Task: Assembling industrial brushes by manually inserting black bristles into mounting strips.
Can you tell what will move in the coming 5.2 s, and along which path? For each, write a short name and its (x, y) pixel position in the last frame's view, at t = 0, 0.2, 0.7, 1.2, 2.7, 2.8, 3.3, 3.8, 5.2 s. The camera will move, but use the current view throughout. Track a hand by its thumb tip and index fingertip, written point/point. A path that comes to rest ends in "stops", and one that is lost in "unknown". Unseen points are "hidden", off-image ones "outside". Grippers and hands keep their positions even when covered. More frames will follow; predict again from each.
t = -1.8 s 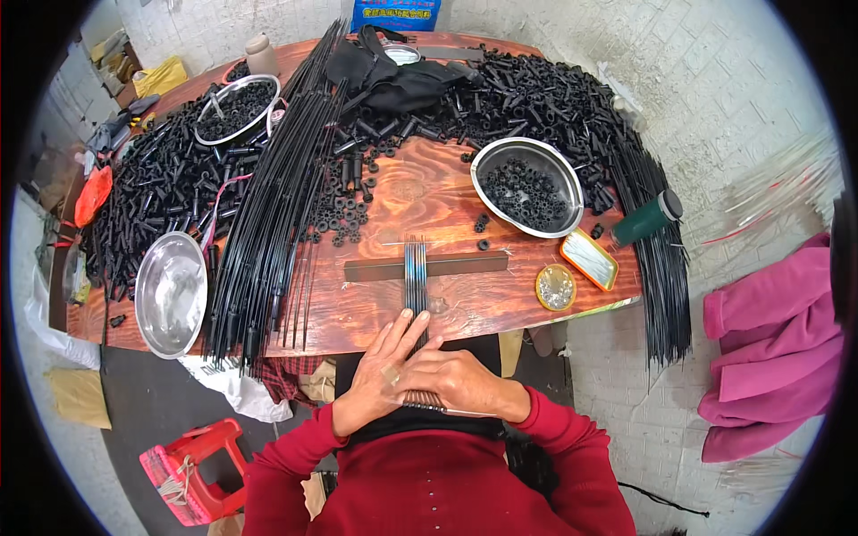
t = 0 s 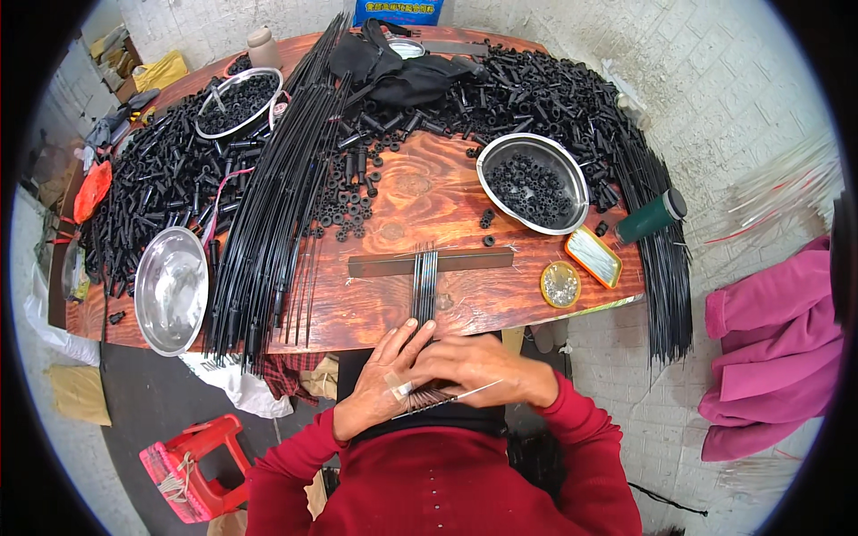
thin metal wire: hidden (411, 276) (417, 254) (420, 253) (417, 256) (418, 255) hidden hidden (436, 251)
right hand: (437, 391)/(414, 372) (453, 294)/(447, 286) (441, 241)/(439, 240) (441, 238)/(436, 239) (435, 237)/(434, 234) (438, 237)/(436, 234) (529, 184)/(523, 180) (576, 195)/(574, 191) (481, 237)/(481, 236)

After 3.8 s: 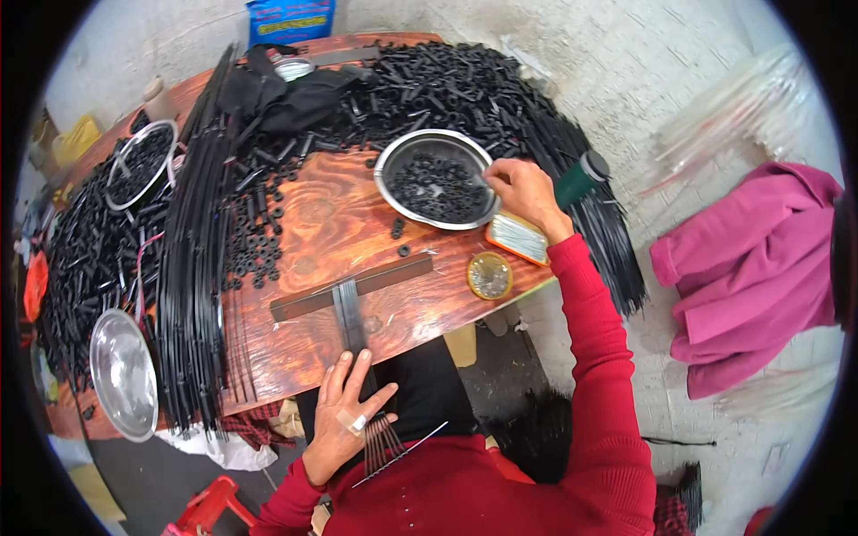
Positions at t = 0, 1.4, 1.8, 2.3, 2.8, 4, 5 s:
thin metal wire: hidden (354, 275) (347, 282) (347, 281) (347, 281) (336, 285) (337, 284)
right hand: (489, 182)/(487, 178) (395, 250)/(395, 249) (369, 263)/(361, 264) (367, 265)/(359, 266) (363, 264)/(358, 265) (349, 266)/(343, 270) (349, 265)/(346, 270)

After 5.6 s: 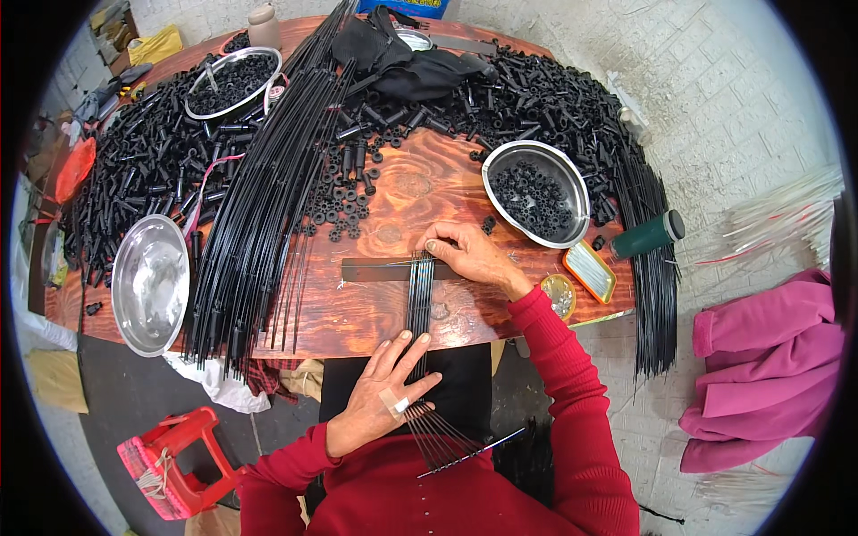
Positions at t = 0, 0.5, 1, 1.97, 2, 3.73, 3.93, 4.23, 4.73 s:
right hand: (429, 245)/(421, 250) (443, 238)/(435, 232) (459, 249)/(454, 248) (475, 254)/(472, 250) (475, 254)/(471, 250) (467, 251)/(464, 248) (464, 252)/(459, 248) stops

